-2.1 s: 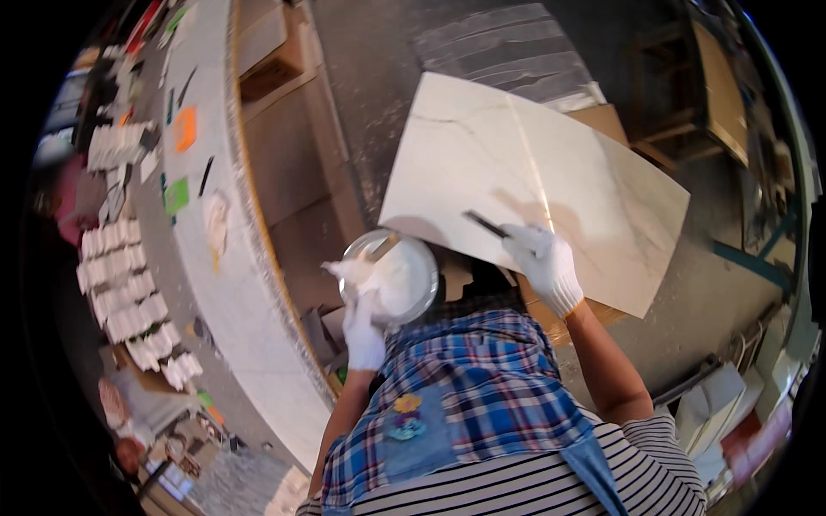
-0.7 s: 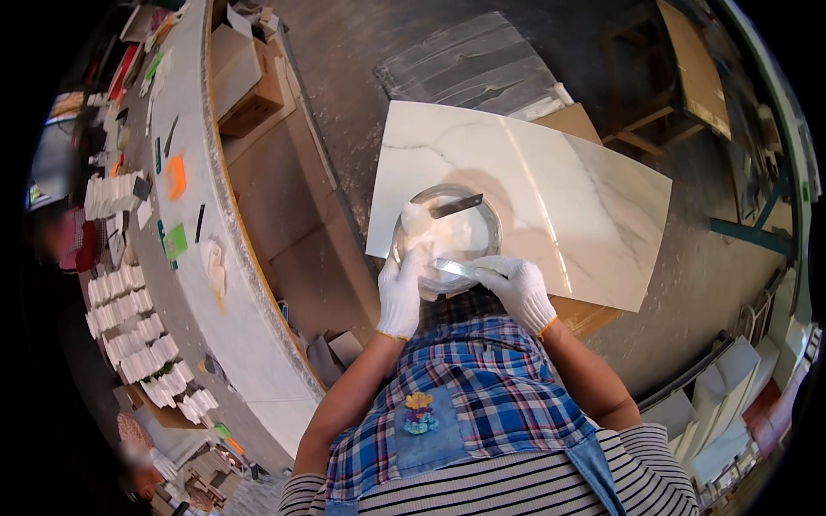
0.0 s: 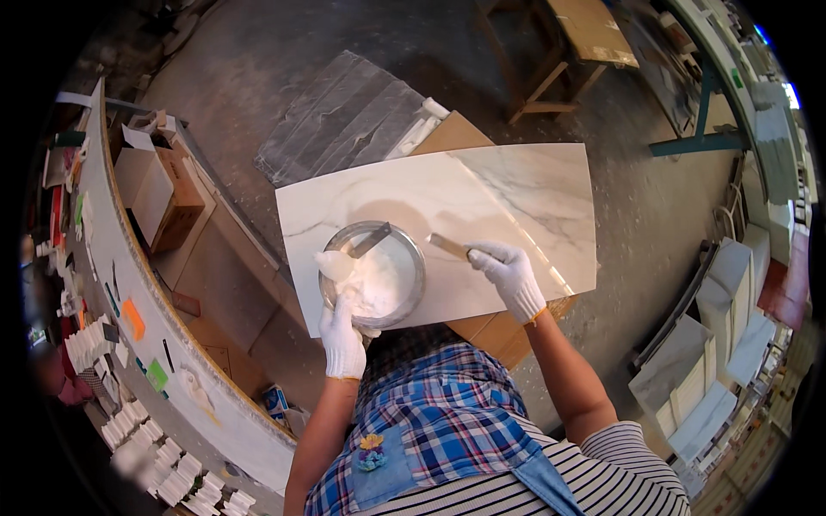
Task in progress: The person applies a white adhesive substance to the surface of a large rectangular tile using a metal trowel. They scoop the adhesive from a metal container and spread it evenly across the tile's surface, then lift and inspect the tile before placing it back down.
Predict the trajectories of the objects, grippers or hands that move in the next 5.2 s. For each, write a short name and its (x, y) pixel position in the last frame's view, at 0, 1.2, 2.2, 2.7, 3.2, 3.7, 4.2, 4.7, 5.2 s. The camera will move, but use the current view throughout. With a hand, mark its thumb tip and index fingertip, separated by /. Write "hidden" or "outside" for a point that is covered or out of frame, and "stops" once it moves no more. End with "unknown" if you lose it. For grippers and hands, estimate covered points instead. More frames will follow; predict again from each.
round metal bowl of white paste: (372, 273) (366, 280) (369, 287) (375, 285) (387, 282) (389, 281) (393, 277) (398, 273) (390, 277)
flat metal scraper blade: (452, 246) (493, 200) (469, 192) (411, 288) (401, 306) (402, 307) (411, 303) (487, 222) (498, 193)
left hand: (347, 293)/(347, 280) (342, 297)/(340, 283) (345, 307)/(341, 292) (352, 302)/(350, 289) (358, 302)/(363, 288) (359, 301)/(365, 291) (364, 293)/(363, 279) (371, 285)/(370, 273) (363, 291)/(362, 279)
right hand: (473, 255)/(467, 251) (512, 214)/(513, 205) (485, 220)/(480, 199) (435, 293)/(435, 282) (422, 311)/(421, 304) (421, 311)/(420, 305) (431, 306)/(427, 299) (502, 235)/(499, 231) (512, 208)/(513, 199)

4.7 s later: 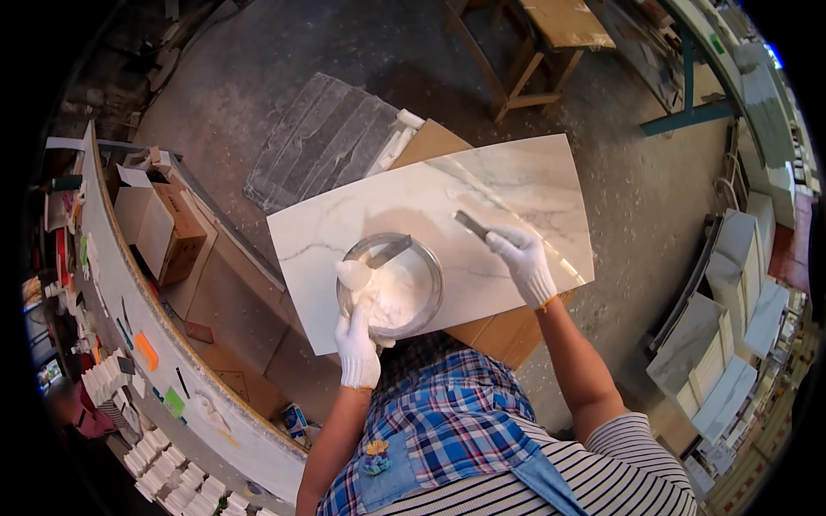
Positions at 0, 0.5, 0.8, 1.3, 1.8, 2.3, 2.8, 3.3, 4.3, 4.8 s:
round metal bowl of white paste: (390, 285) (383, 290) (381, 291) (380, 292) (380, 292) (378, 292) (376, 297) (370, 304) (378, 312) (387, 309)
flat metal scraper blade: (474, 226) (482, 195) (481, 191) (482, 200) (483, 200) (490, 194) (467, 188) (465, 184) (399, 319) (402, 329)
left hand: (364, 300)/(364, 288) (357, 306)/(357, 294) (355, 308)/(355, 296) (354, 310)/(355, 298) (353, 308)/(355, 296) (352, 310)/(354, 298) (349, 315)/(350, 303) (345, 324)/(348, 312) (353, 335)/(356, 322) (359, 331)/(364, 317)
right hand: (490, 238)/(487, 233) (498, 208)/(498, 199) (498, 206)/(498, 198) (500, 213)/(499, 206) (499, 214)/(500, 207) (504, 210)/(502, 203) (486, 213)/(477, 195) (483, 211)/(474, 193) (422, 328)/(419, 315) (420, 333)/(418, 322)

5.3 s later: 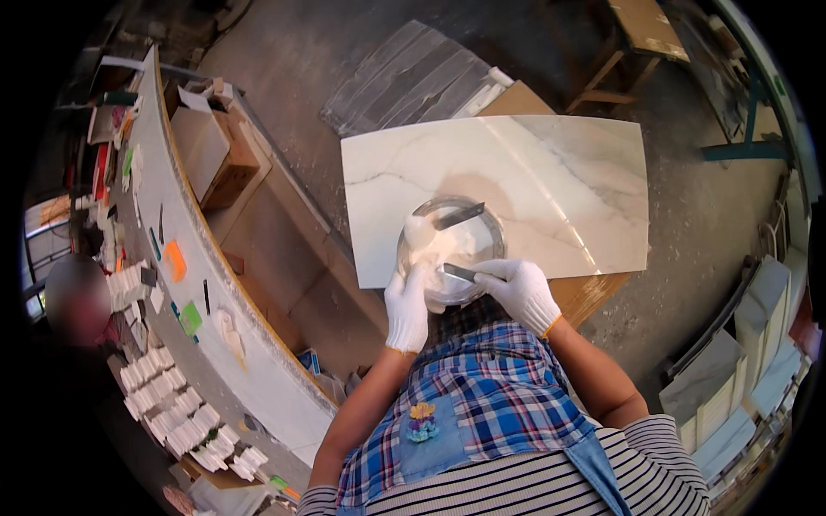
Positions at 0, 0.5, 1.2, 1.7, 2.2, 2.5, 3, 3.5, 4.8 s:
round metal bowl of white paste: (452, 249) (453, 247) (447, 239) (444, 239) (440, 237) (433, 243) (427, 250) (420, 264) (419, 269)
flat metal scraper blade: (462, 272) (470, 266) (530, 173) (526, 161) (519, 148) (512, 152) (511, 149) (546, 105) (522, 76)
left hand: (420, 263)/(425, 253) (422, 260)/(426, 249) (419, 250)/(419, 239) (414, 252)/(416, 241) (410, 248)/(411, 237) (406, 258)/(408, 247) (400, 267)/(403, 254) (393, 282)/(393, 268) (394, 284)/(392, 271)
right hand: (480, 278)/(477, 272) (489, 272)/(486, 262) (543, 188)/(539, 184) (540, 175)/(540, 166) (536, 170)/(533, 154) (530, 177)/(524, 157) (530, 179)/(524, 160) (551, 137)/(549, 115) (504, 114)/(514, 83)

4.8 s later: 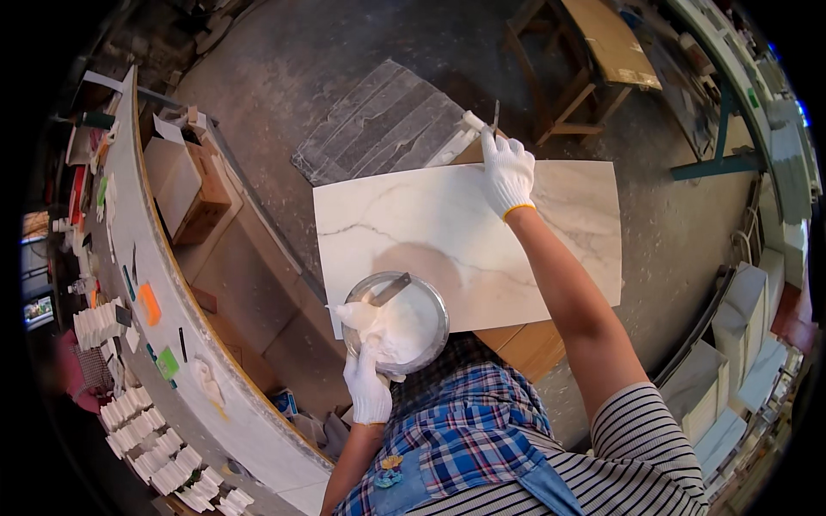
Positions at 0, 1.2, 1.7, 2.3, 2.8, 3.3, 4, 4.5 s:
round metal bowl of white paste: (395, 322) (414, 296) (418, 293) (414, 281) (407, 284) (405, 283) (397, 291) (392, 299)
flat metal scraper blade: (496, 120) (441, 305) (433, 314) (450, 278) (485, 191) (480, 185) (465, 179) (472, 175)
left hand: (371, 340)/(367, 324) (383, 314)/(388, 303) (387, 311)/(392, 298) (385, 299)/(391, 289) (379, 300)/(382, 289) (378, 299)/(382, 289) (370, 308)/(372, 295) (365, 318)/(371, 309)
right hand: (476, 160)/(487, 128) (467, 313)/(462, 300) (452, 316)/(447, 308) (471, 284)/(467, 274) (499, 202)/(496, 197) (499, 194)/(498, 185) (480, 206)/(476, 191) (485, 198)/(483, 181)

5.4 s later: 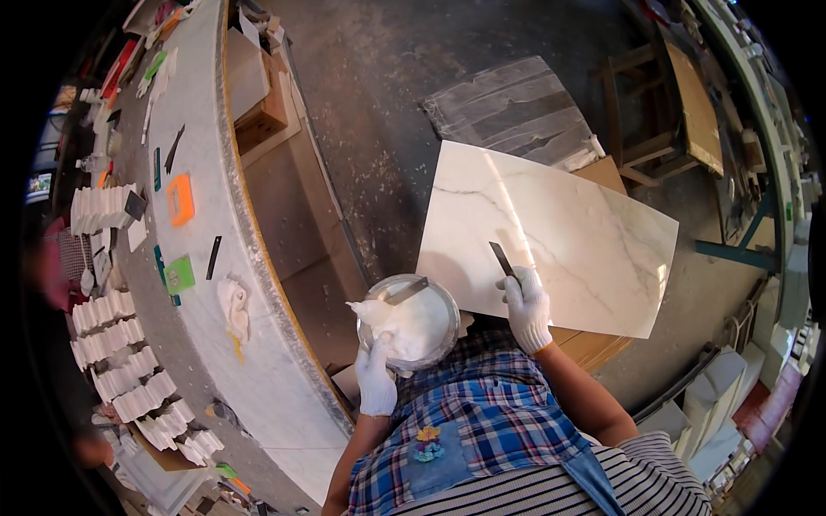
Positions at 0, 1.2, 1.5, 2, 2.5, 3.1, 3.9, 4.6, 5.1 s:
round metal bowl of white paste: (408, 322) (380, 346) (383, 358) (393, 371) (400, 374) (405, 370) stops
flat metal scraper blade: (502, 261) (446, 332) (439, 324) (449, 340) (455, 343) (462, 341) (472, 348) stops
left hand: (383, 337)/(382, 323) (357, 365)/(357, 352) (361, 375)/(360, 362) (371, 388)/(367, 374) (382, 393)/(378, 379) (388, 389)/(383, 374) (400, 391)/(393, 377) stops
right hand: (509, 279)/(509, 272) (450, 307)/(441, 312) (453, 333)/(453, 341) (465, 347)/(467, 349) (473, 350)/(475, 348) (479, 351)/(480, 346) (487, 354)/(489, 351) (493, 352)/(493, 349) (494, 352)/(496, 346)

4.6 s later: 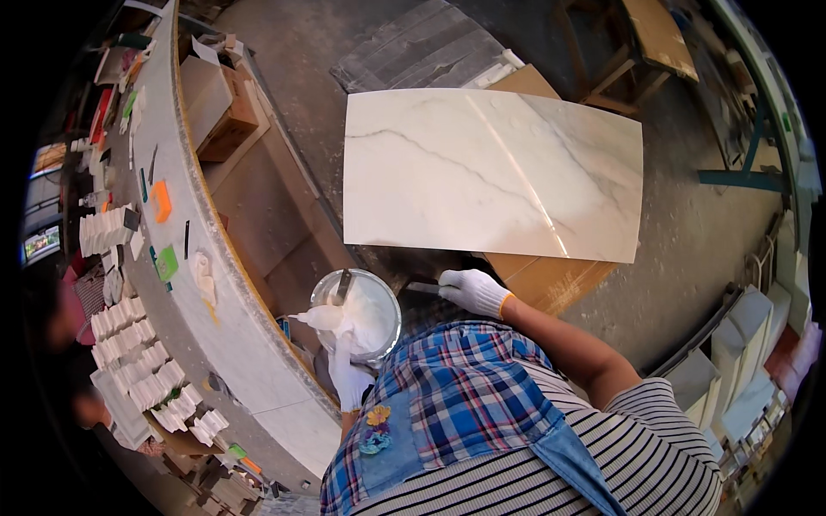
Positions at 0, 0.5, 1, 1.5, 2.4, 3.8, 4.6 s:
round metal bowl of white paste: (355, 315) (356, 314) (356, 314) (370, 278) (378, 278) (371, 282) (367, 282)
flat metal scraper blade: (425, 288) (425, 286) (420, 239) (390, 298) (396, 306) (435, 219) (418, 215)
left hand: (345, 336)/(344, 324) (345, 333)/(344, 323) (344, 336)/(340, 323) (350, 303)/(353, 290) stops
right hand: (442, 291)/(446, 289) (442, 289)/(446, 285) (429, 260)/(430, 256) (411, 296)/(407, 289) (413, 301)/(408, 297) (451, 222)/(449, 214) (447, 229)/(434, 214)

